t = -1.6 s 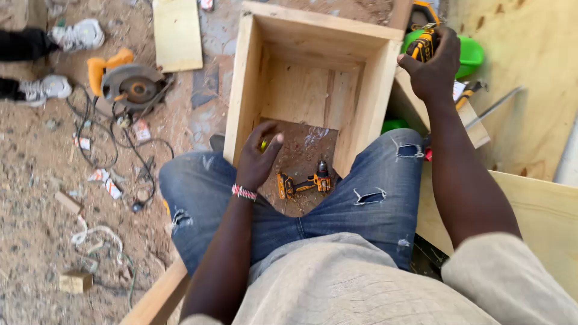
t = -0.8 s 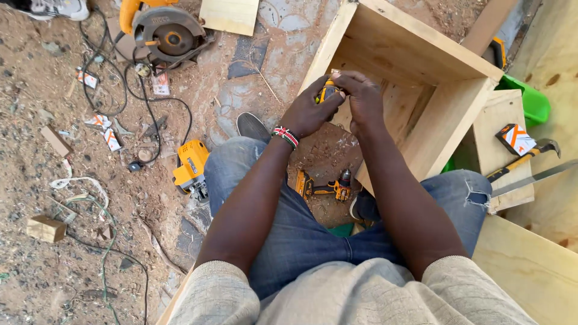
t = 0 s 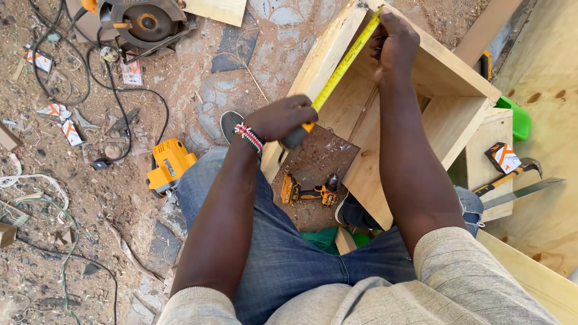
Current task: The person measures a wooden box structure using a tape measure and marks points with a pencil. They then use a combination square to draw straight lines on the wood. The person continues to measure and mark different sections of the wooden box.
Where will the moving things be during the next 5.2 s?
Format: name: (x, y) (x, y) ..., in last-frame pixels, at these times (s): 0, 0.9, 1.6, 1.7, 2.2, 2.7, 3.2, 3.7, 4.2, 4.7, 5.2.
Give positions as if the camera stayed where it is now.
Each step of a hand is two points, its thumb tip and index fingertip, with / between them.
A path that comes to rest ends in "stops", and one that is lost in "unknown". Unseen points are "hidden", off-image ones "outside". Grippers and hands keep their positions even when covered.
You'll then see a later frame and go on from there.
orange and black tape measure: (297, 134) (304, 153) (298, 127) (304, 118) (307, 115) (305, 131) (297, 157) (314, 156) (391, 208) (402, 204) (407, 202)
yellow pencil: hidden hidden hidden hidden hidden (358, 136) (381, 39) (457, 90) (532, 141) (516, 152) (510, 165)
left hand: (316, 117)/(310, 124) (307, 120)/(296, 133) (307, 94)/(307, 108) (313, 85)/(319, 96) (315, 76)/(326, 93) (310, 98)/(313, 109) (304, 128)/(305, 142) (320, 125)/(312, 135) (404, 182)/(397, 193) (419, 184)/(410, 179) (423, 182)/(418, 181)
right hand: (382, 13)/(381, 27) (373, 13)/(371, 30) (348, 46)/(342, 51) (319, 92)/(313, 88) (316, 119)/(305, 103) (357, 142)/(355, 134) (370, 32)/(361, 32) (368, 26)/(368, 41) (516, 133)/(509, 136) (509, 146)/(506, 158) (543, 149)/(511, 144)

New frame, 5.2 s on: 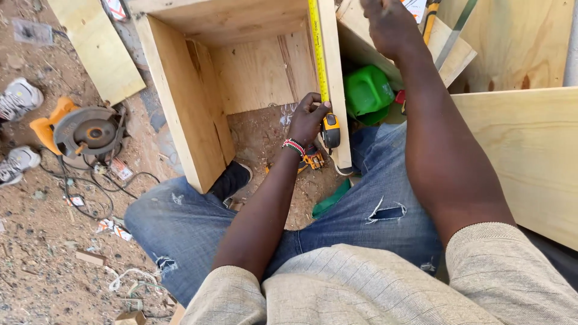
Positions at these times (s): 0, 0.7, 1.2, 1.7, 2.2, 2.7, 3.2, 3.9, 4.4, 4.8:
orange and black tape measure: (331, 131) (336, 126) (345, 126) (345, 127) (346, 127) (346, 127) (347, 127) (344, 127) (339, 126) (341, 111)
yellow pencil: (380, 27) (361, 65) (343, 68) (338, 68) (339, 70) (339, 70) (341, 70) (344, 66) (344, 59) (345, 59)
left hand: (329, 103)/(327, 105) (333, 100)/(328, 101) (333, 101)/(326, 102) (332, 101)/(326, 102) (332, 101)/(326, 101) (331, 102)/(326, 101) (332, 102)/(327, 101) (333, 101)/(325, 102) (332, 98)/(327, 101) (335, 84)/(333, 85)
right hand: outside/(367, 4) (353, 47)/(342, 61) (330, 65)/(338, 60) (326, 64)/(328, 65) (327, 65)/(328, 65) (328, 64)/(328, 65) (330, 65)/(331, 65) (332, 61)/(334, 61) (346, 56)/(347, 57) (344, 56)/(348, 56)

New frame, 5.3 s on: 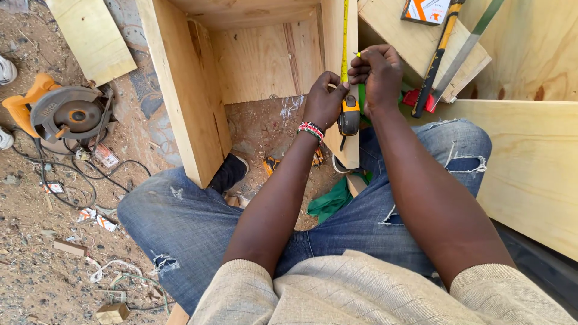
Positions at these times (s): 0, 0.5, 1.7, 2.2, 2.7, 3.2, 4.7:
orange and black tape measure: (350, 116) (350, 116) (203, 121) (188, 134) (195, 135) (213, 138) (217, 136)
yellow pencil: (362, 57) (362, 56) (325, 54) (288, 65) (253, 71) (158, 56) (183, 79)
left hand: (347, 84)/(341, 88) (347, 86)/(340, 91) (199, 83)/(196, 88) (172, 102)/(173, 103) (176, 109)/(178, 109) stops
right hand: (365, 54)/(366, 54) (365, 52)/(364, 53) (326, 52)/(330, 50) (276, 64)/(279, 59) (242, 72)/(244, 69) (143, 69)/(148, 63) (171, 86)/(173, 82)

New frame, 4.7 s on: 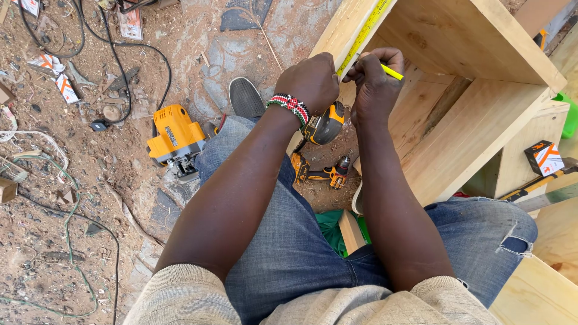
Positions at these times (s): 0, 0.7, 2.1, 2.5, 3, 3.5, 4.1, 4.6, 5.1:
orange and black tape measure: (326, 124) (327, 123) (451, 181) (552, 181) (559, 115) stops
metal square with red handle: (542, 200) (542, 200) (542, 200) (542, 200) (542, 200) (545, 203) (547, 197) (530, 200) outside
left hand: (334, 77)/(327, 75) (333, 77)/(327, 73) (518, 170)/(519, 135) (452, 149)/(435, 130) (427, 157)/(410, 145) (417, 146)/(399, 132) (336, 146)/(332, 142) (306, 163)/(308, 157) (303, 141)/(305, 137)
right hand: (362, 62)/(370, 61) (362, 58)/(369, 58) (472, 165)/(456, 155) (572, 175)/(574, 175) (563, 119)/outside (524, 202)/(521, 214) (507, 207)/(512, 214) (511, 221)/(519, 219) outside

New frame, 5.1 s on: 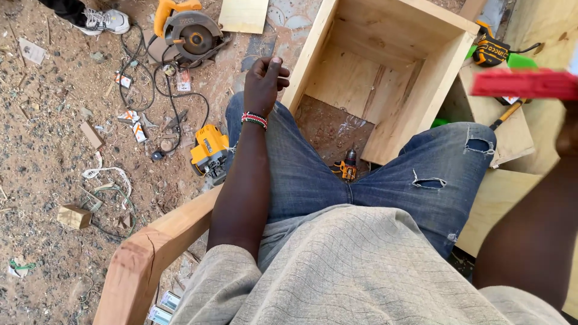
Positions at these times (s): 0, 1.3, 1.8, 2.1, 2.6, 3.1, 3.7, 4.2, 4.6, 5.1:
yellow pencil: hidden hidden (353, 16) (330, 23) (323, 29) (337, 27) (372, 38) (508, 76) (508, 75) (378, 55)
metal square with red handle: (546, 81) (283, 34) (285, 32) (284, 32) (282, 32) (284, 34) (284, 34) (333, 28) (388, 97) (321, 54)
left hand: (277, 59)/(281, 64) (320, 70)/(300, 27) (320, 69)/(300, 25) (322, 71)/(300, 27) (322, 70)/(300, 28) (322, 71)/(299, 28) (322, 72)/(300, 28) (355, 81)/(349, 34) (386, 108)/(389, 89) (315, 55)/(304, 47)
right hand: (561, 73)/(538, 61) (323, 41)/(321, 49) (351, 3)/(333, 15) (322, 23)/(327, 22) (316, 29)/(319, 29) (332, 27)/(333, 26) (366, 39)/(370, 39) (502, 73)/(507, 72) (503, 76)/(507, 73) (371, 55)/(370, 48)

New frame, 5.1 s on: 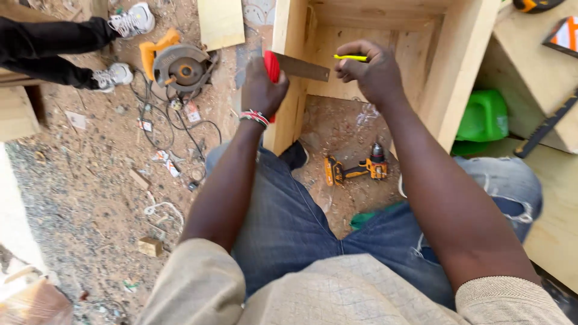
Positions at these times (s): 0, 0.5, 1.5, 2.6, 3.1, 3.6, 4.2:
yellow pencil: (351, 58) (321, 35) (304, 52) (304, 52) (305, 53) (310, 60) (319, 45)
metal square with red handle: (291, 66) (282, 56) (279, 61) (279, 60) (279, 60) (282, 60) (284, 60)
left hand: (282, 72)/(267, 68) (283, 69)/(267, 54) (284, 69)/(268, 45) stops
right hand: (341, 62)/(339, 53) (309, 31)/(314, 33) (290, 49)/(290, 48) (291, 50)/(289, 49) (291, 49)/(290, 49) (298, 54)/(299, 53) (304, 40)/(306, 39)

